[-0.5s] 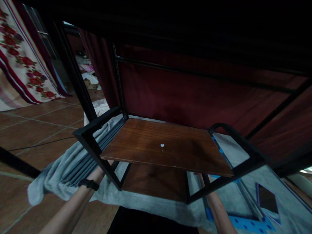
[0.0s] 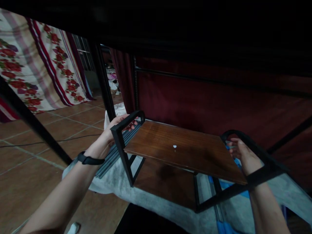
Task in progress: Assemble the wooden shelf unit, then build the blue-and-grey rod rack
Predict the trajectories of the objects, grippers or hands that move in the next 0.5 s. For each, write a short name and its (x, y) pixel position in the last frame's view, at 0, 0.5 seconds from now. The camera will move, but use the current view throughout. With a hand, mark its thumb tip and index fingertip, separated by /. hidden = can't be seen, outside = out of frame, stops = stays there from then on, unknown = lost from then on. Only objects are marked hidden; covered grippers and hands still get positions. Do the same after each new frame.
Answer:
left hand: (135, 120)/(137, 119) (142, 120)/(141, 122)
right hand: (238, 140)/(231, 140) (231, 139)/(227, 142)

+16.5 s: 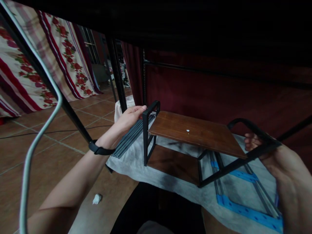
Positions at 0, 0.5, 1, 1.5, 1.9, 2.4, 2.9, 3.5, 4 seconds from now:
right hand: (257, 136)/(249, 134) (255, 129)/(242, 130) (256, 127)/(243, 129) (258, 129)/(245, 127) (256, 129)/(243, 128) stops

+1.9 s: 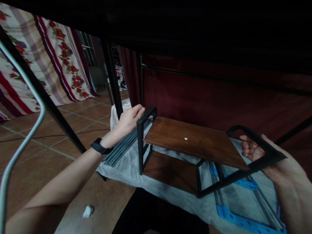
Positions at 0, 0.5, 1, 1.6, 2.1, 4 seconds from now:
left hand: (144, 111)/(143, 116) (140, 116)/(142, 116) (142, 113)/(143, 117) (142, 114)/(143, 117) (141, 116)/(139, 118) unknown
right hand: (256, 138)/(243, 136) (258, 136)/(243, 136) (257, 136)/(243, 134) (257, 136)/(243, 135) (256, 136)/(243, 135) (260, 132)/(243, 134)

